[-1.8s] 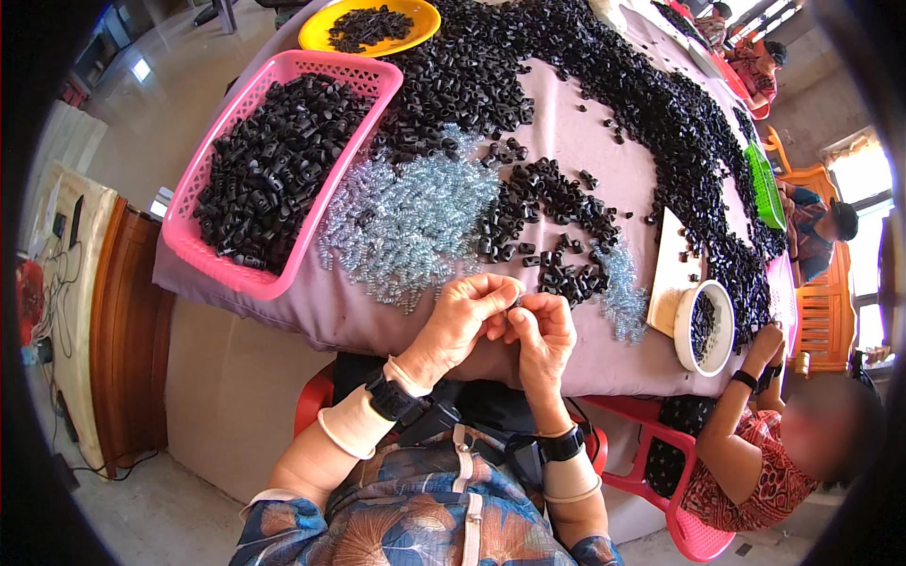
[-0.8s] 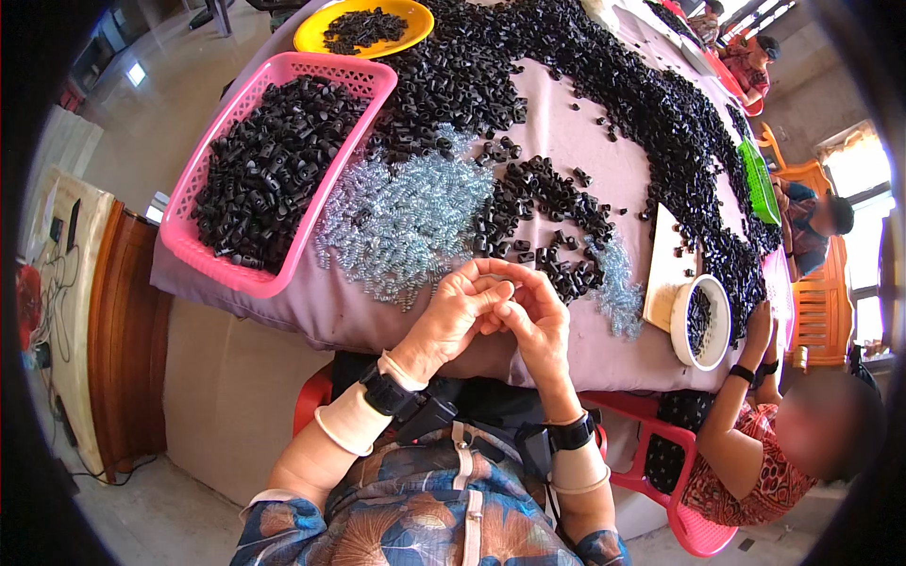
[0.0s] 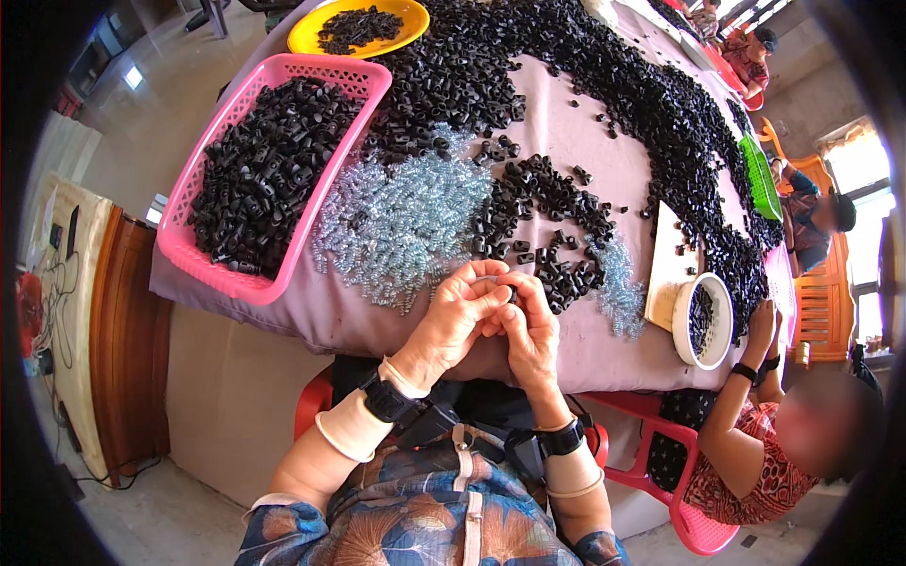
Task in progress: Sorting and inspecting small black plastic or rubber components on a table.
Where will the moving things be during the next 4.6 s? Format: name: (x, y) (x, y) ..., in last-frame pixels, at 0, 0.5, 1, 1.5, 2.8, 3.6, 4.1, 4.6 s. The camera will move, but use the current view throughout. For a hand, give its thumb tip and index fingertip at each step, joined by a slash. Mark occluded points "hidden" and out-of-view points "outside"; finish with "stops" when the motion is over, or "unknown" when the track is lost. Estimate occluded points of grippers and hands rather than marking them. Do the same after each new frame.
left hand: (504, 289)/(507, 270) (503, 290)/(506, 272) (506, 288)/(508, 275) (503, 289)/(508, 276) (508, 290)/(513, 285) (508, 293)/(514, 288) (510, 296)/(515, 288) (509, 301)/(513, 278)
right hand: (498, 307)/(500, 284) (500, 305)/(502, 285) (501, 311)/(511, 284) (493, 320)/(511, 285) (500, 319)/(522, 317) (505, 318)/(525, 317) (502, 318)/(524, 316) (495, 328)/(510, 289)

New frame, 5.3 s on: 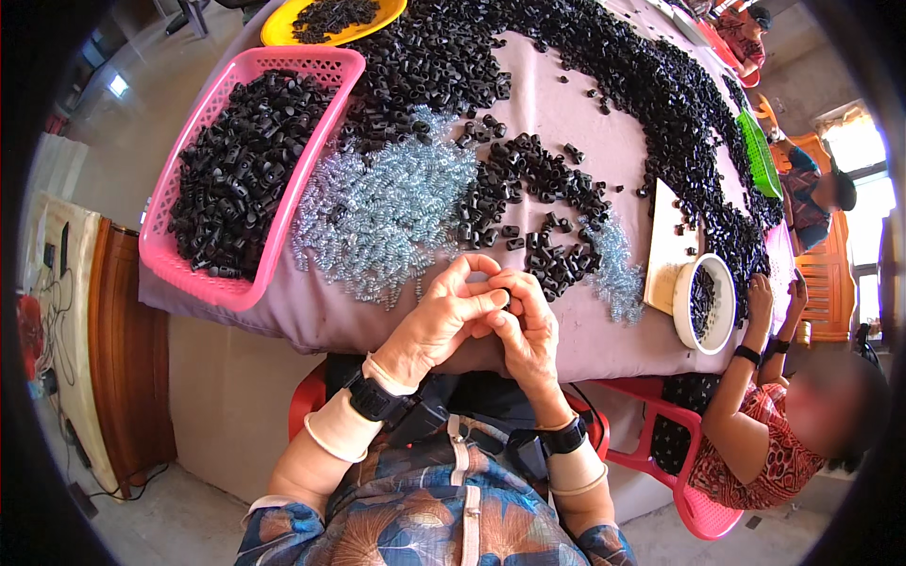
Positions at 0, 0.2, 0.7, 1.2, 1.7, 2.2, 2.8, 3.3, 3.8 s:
right hand: (488, 313)/(497, 284) (486, 312)/(496, 286) (488, 312)/(497, 275) (502, 301)/(519, 295) (502, 302)/(518, 300) (504, 304)/(519, 303) (490, 316)/(500, 279) (490, 314)/(495, 282) (493, 310)/(494, 289)

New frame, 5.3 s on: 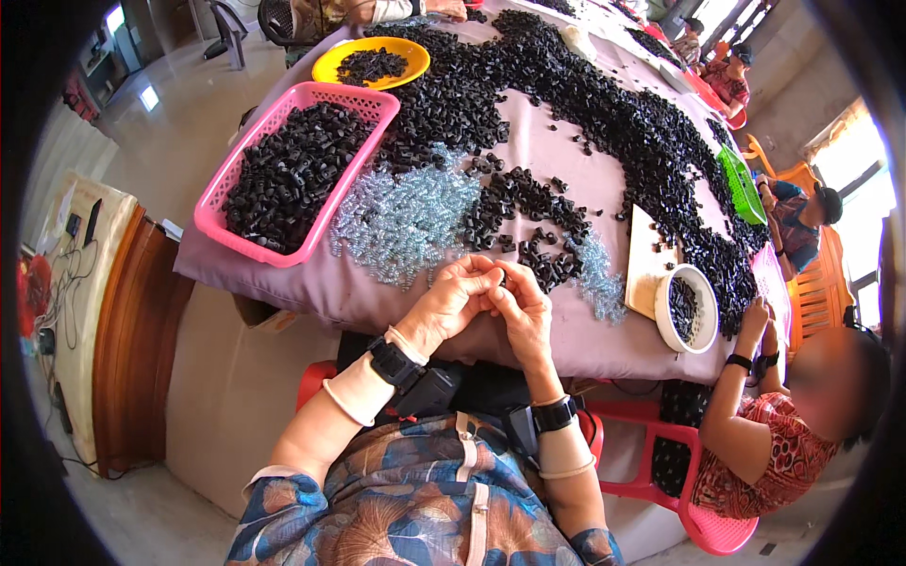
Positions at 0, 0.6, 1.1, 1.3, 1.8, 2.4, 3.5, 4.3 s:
left hand: (490, 271)/(494, 268) (493, 272)/(491, 268) (489, 267)/(491, 264) (490, 266)/(494, 266) (490, 266)/(501, 268) (430, 204)/(441, 212) (531, 309)/(532, 307) (528, 295)/(519, 302)
right hand: (492, 291)/(497, 265) (500, 278)/(495, 271) (497, 284)/(506, 270) (561, 291)/(565, 285) (566, 288)/(569, 279) (570, 293)/(572, 287) (537, 312)/(540, 299) (542, 310)/(544, 302)

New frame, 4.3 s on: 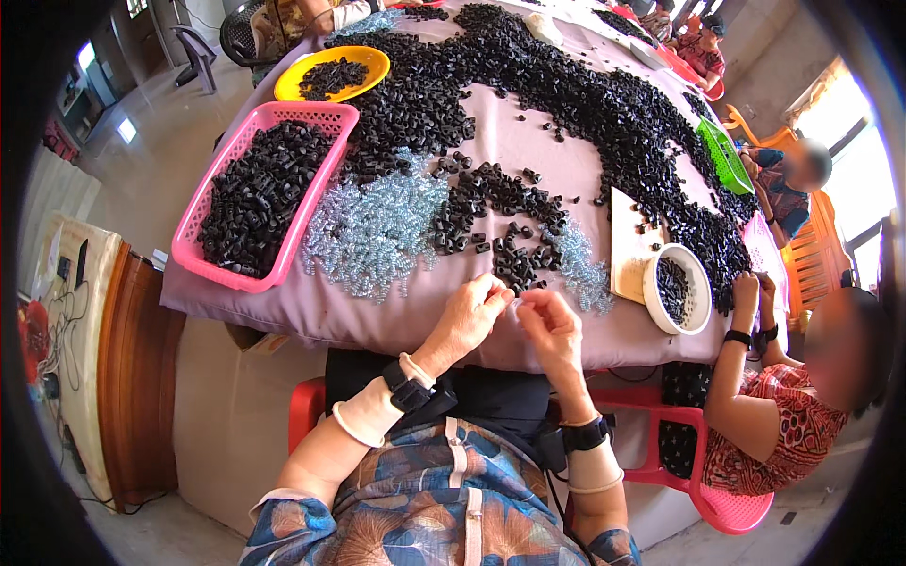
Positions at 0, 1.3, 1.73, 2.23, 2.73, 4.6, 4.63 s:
left hand: (509, 293)/(501, 301) (481, 263)/(482, 250) (480, 289)/(485, 277) (472, 287)/(478, 280) (473, 288)/(473, 289) (466, 285)/(474, 281) (466, 285)/(474, 281)
right hand: (525, 307)/(525, 299) (546, 299)/(547, 295) (540, 300)/(540, 294) (490, 310)/(489, 305) (485, 307)/(488, 302) (548, 298)/(550, 289) (550, 299)/(551, 290)

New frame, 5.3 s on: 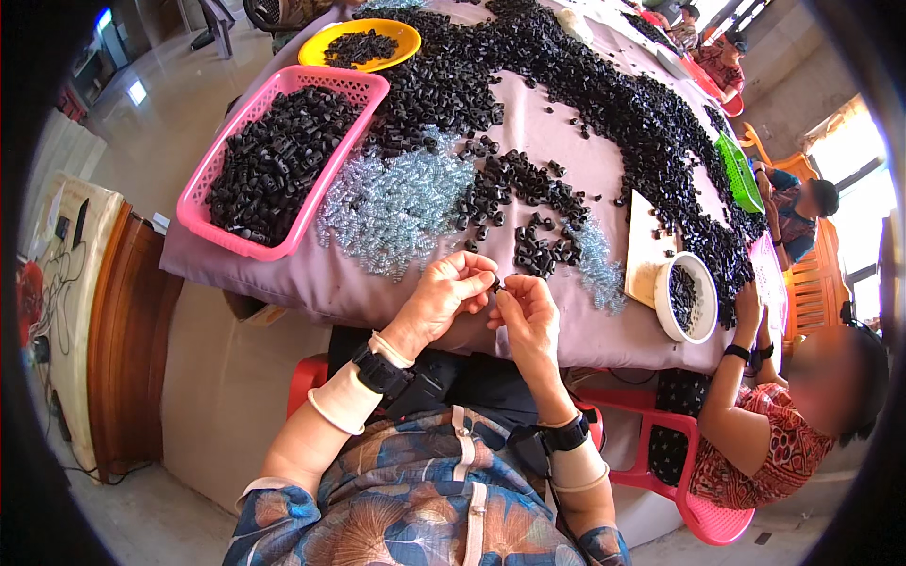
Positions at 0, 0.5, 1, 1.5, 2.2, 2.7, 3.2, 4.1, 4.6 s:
right hand: (501, 294)/(504, 283) (499, 291)/(501, 287) (493, 295)/(498, 292) (478, 287)/(484, 265) (479, 296)/(481, 273) (484, 288)/(481, 277) (483, 291)/(480, 272) stops

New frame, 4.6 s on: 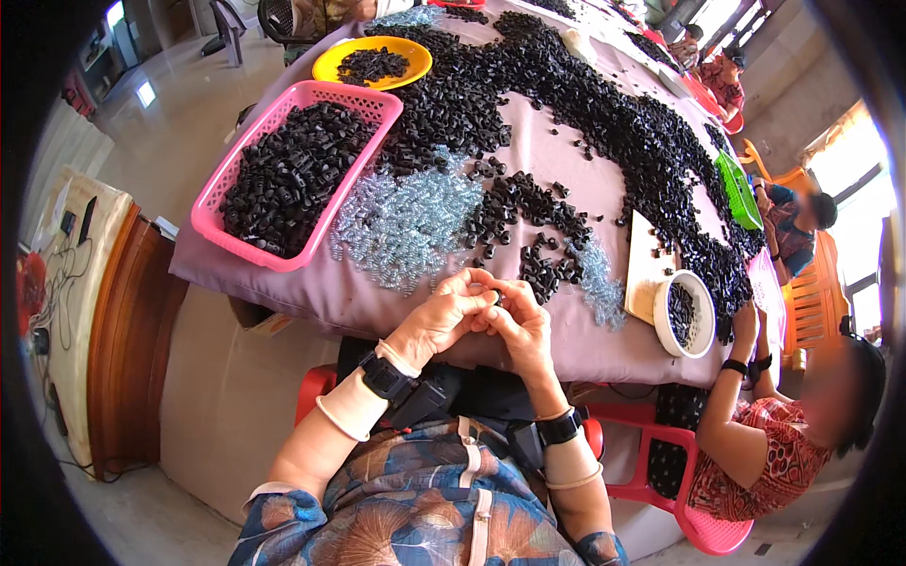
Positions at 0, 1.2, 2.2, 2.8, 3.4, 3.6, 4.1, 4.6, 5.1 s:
left hand: (490, 292)/(490, 280) (496, 294)/(496, 280) (351, 150)/(357, 156) (488, 252)/(486, 250) (500, 261)/(496, 257) (510, 305)/(510, 299) (502, 309)/(511, 294) (494, 295)/(500, 291) (490, 290)/(496, 292)
right hand: (486, 308)/(490, 284) (493, 297)/(493, 291) (568, 290)/(573, 291) (565, 298)/(568, 297) (566, 298)/(567, 293) (559, 303)/(557, 299) (520, 312)/(516, 306) (508, 314)/(509, 309) (496, 306)/(500, 301)

